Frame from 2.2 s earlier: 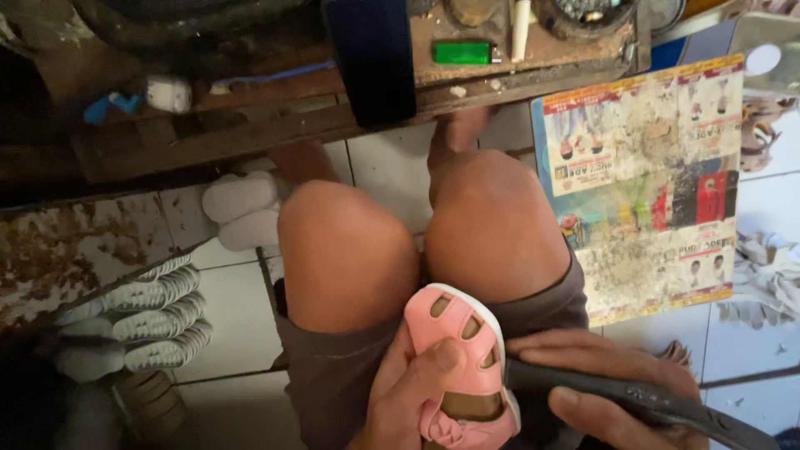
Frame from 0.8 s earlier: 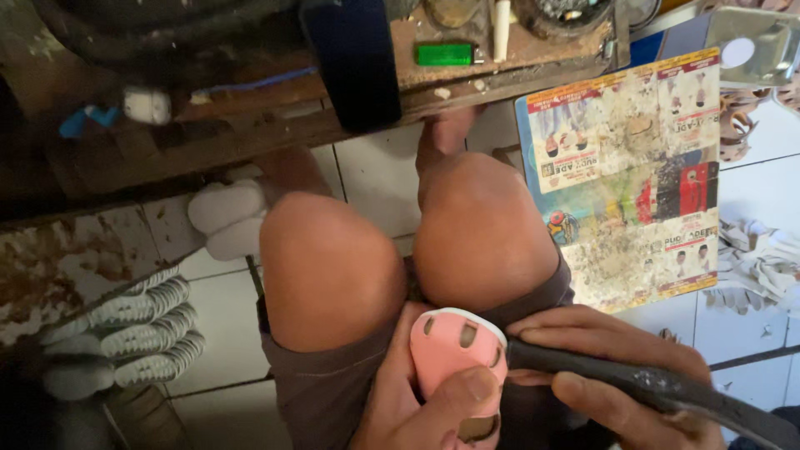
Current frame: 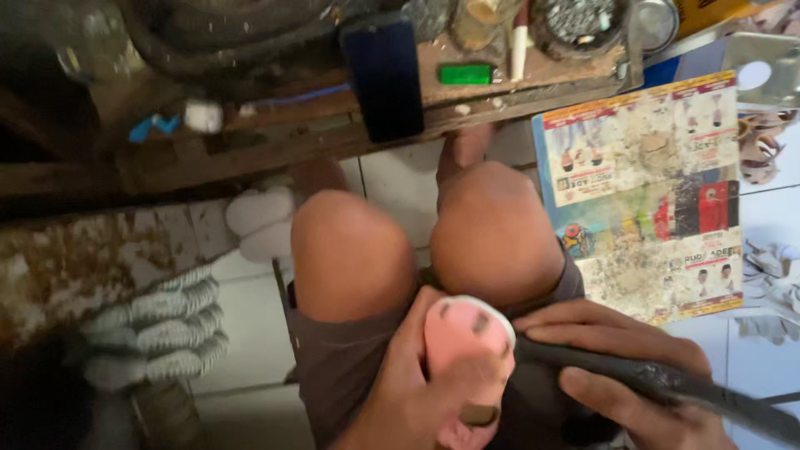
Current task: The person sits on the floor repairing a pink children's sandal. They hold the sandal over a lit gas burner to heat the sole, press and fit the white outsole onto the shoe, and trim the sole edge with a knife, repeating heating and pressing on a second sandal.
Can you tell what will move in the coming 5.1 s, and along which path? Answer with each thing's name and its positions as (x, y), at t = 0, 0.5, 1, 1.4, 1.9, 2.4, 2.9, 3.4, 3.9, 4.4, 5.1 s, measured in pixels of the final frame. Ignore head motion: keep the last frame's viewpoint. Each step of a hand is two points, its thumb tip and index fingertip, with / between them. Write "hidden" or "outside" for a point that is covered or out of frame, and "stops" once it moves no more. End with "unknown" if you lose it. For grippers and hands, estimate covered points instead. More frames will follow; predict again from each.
pink children's sandal with white sole: (470, 363) (488, 352) (491, 348) (497, 362) (418, 316) (407, 286) (413, 305) (414, 318) (418, 323) (436, 339) (435, 354)
black metal cobbler's hammer: (650, 379) (668, 330) (669, 323) (649, 292) (619, 361) (606, 393) (619, 397) (634, 382) (626, 379) (634, 373) (625, 379)
left hand: (492, 364)/(471, 328) (510, 388)/(478, 319) (515, 389)/(479, 326) (513, 400)/(477, 344) (444, 329)/(370, 244) (432, 275)/(388, 251) (452, 303)/(354, 245) (462, 321)/(349, 248) (455, 322)/(373, 244) (466, 335)/(430, 256) (431, 357)/(433, 288)
right hand: (563, 377)/(530, 336) (589, 356)/(547, 318) (580, 353)/(537, 318) (586, 379)/(572, 356) (607, 370)/(546, 324) (554, 371)/(535, 317) (567, 402)/(529, 351) (562, 391)/(528, 351) (576, 386)/(530, 356) (575, 395)/(536, 361) (550, 391)/(522, 356)

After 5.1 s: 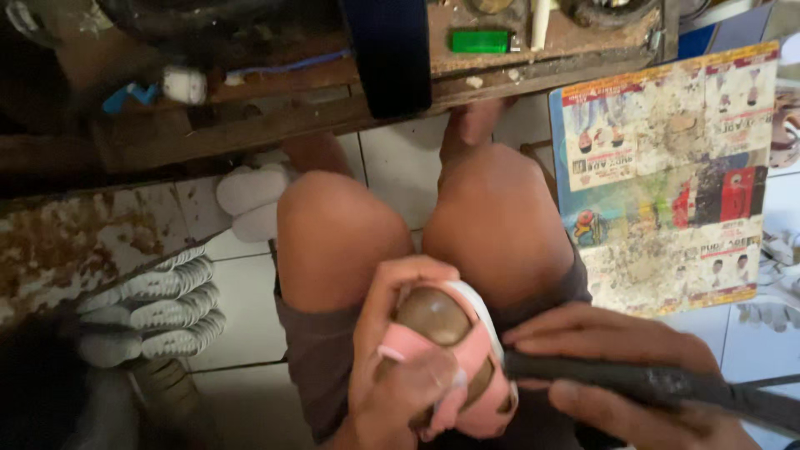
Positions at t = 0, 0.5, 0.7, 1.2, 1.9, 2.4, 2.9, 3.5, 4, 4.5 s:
pink children's sandal with white sole: (446, 359) (445, 353) (453, 362) (467, 363) (578, 363) (612, 385) outside (465, 239) (460, 272) outside
black metal cobbler's hammer: (650, 384) (643, 384) (652, 358) (663, 352) (627, 241) stops
left hand: (442, 364)/(444, 283) (473, 362)/(475, 289) (449, 381)/(462, 295) (497, 398)/(487, 297) outside/(567, 265) outside/(675, 278) outside/(618, 437) (459, 261)/(465, 156) (452, 285)/(472, 209) outside/(535, 401)
right hand: (566, 394)/(536, 354) (564, 396)/(524, 351) (564, 373)/(525, 331) (603, 373)/(564, 332) (599, 287)/(638, 205) (580, 444)/(685, 372) outside/(544, 348) (507, 335)/(583, 257) (468, 281)/(461, 196) outside/(534, 379)

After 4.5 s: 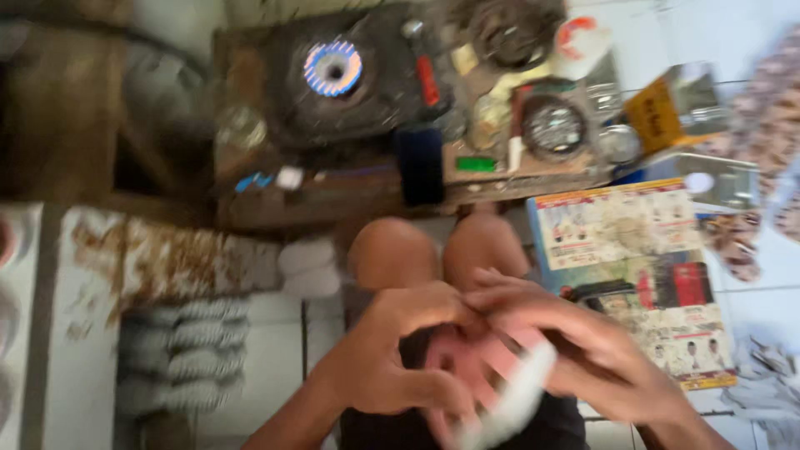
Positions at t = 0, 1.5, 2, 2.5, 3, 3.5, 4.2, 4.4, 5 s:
pink children's sandal with white sole: (488, 381) (485, 377) (492, 379) (499, 375) (504, 382) (490, 424) (682, 310) (671, 318) (661, 316)
left hand: (482, 406)/(496, 332) (503, 386)/(441, 342) (489, 366)/(465, 344) (507, 370)/(485, 362) (434, 337)/(477, 304) (474, 440)/(452, 375) (461, 382)/(458, 339) (471, 383)/(474, 348) (594, 403)/(600, 374)
right hand: (529, 360)/(493, 311) (494, 429)/(483, 354) (486, 426)/(481, 358) (488, 429)/(484, 360) (483, 437)/(477, 368) outside/(511, 387) (719, 319)/(697, 311) (706, 328)/(684, 323) (669, 322)/(675, 338)

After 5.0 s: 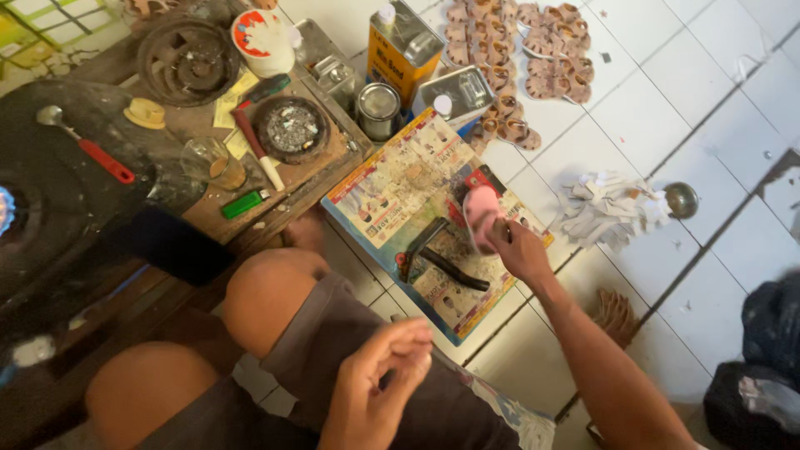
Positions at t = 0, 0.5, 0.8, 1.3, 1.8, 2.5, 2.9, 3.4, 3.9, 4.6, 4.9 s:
pink children's sandal with white sole: (482, 219) (398, 195) (349, 272) (383, 332) outside outside outside outside hidden hidden hidden
pink children's sandal on brown last: hidden hidden hidden hidden outside outside (114, 316) (129, 219) (143, 204) (159, 194) (175, 185)
white rubber outsole: (165, 413) (165, 413) (165, 413) (165, 413) (165, 413) (165, 413) (165, 413) (166, 412) (167, 411) outside outside
left hand: (423, 358)/(423, 325) (340, 217)/(360, 198) (345, 285)/(335, 242) outside/(330, 347) outside outside outside (84, 419)/(38, 408) (182, 419)/(159, 410) outside outside
right hand: (479, 225)/(496, 232) (427, 240)/(392, 242) (389, 260)/(370, 226) (368, 307)/(330, 264) outside outside (9, 317)/(1, 286) (105, 160)/(81, 208) (141, 138)/(91, 179) (156, 130)/(102, 163) (170, 124)/(125, 154)

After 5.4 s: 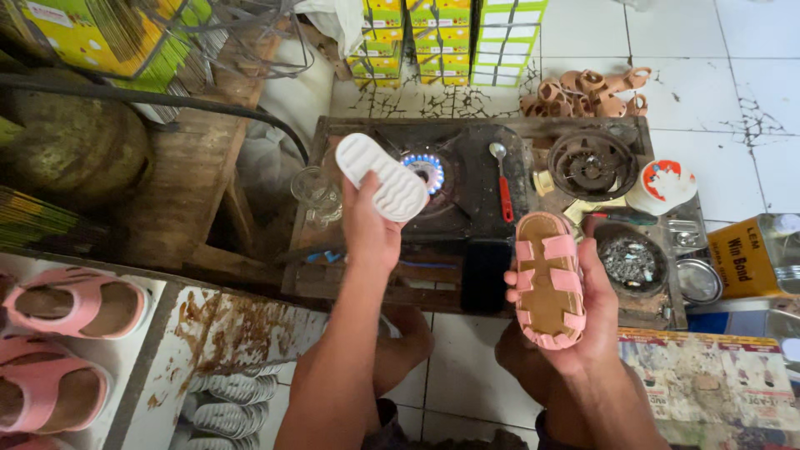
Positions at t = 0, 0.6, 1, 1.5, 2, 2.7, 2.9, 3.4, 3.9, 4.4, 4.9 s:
pink children's sandal on brown last: (549, 280) (562, 286) (512, 210) (389, 133) (389, 139) (387, 147) (413, 165) (525, 311) outside outside outside
white rubber outsole: (381, 176) (418, 147) (402, 165) (415, 325) (422, 299) (405, 286) (407, 286) (424, 324) outside outside outside
left hand: (369, 170)/(358, 148) (427, 170)/(408, 135) (420, 185)/(392, 149) (414, 304)/(423, 284) (382, 275)/(430, 263) (363, 263)/(406, 250) (368, 261)/(409, 248) (378, 289)/(420, 270) (413, 436)/(451, 388) outside/(467, 415) outside
right hand: (592, 245)/(535, 238) (604, 256)/(553, 237) (523, 187)/(507, 183) (378, 132)/(394, 114) (383, 145)/(402, 133) (387, 151)/(398, 141) (413, 171)/(427, 163) (572, 275)/(500, 274) outside/(553, 434) outside outside

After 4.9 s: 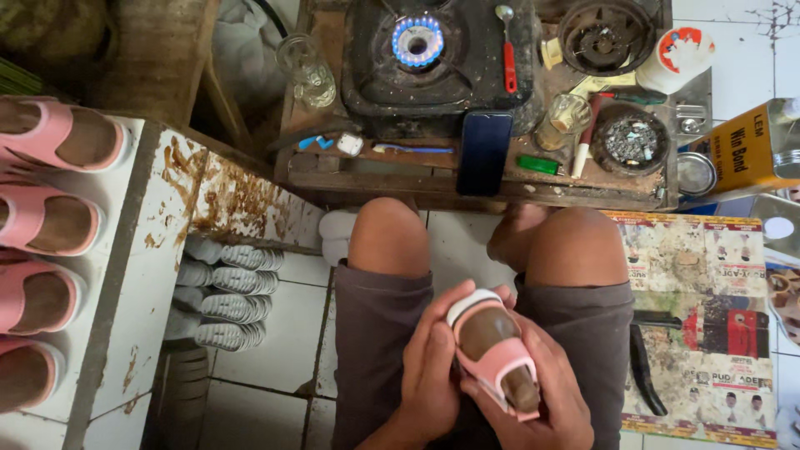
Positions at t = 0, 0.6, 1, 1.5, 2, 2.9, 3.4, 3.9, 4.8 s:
pink children's sandal on brown last: (495, 354) (487, 379) (490, 383) (495, 387) (504, 427) outside outside outside (521, 258)
white rubber outsole: (470, 307) (464, 329) (465, 333) (464, 343) (482, 380) (505, 431) (497, 434) (500, 448) (521, 275)
left hand: (440, 324)/(469, 287) (423, 356)/(462, 313) (427, 358)/(466, 319) (435, 368)/(465, 333) (441, 345)/(478, 332) (475, 435)/(508, 428) (458, 437)/(489, 443) outside (525, 290)/(518, 213)
right hand: (460, 376)/(527, 324) (459, 399)/(523, 351) (456, 411)/(525, 354) (475, 406)/(523, 346) outside/(520, 363) outside/(551, 426) outside/(536, 439) outside/(555, 441) (539, 302)/(587, 263)

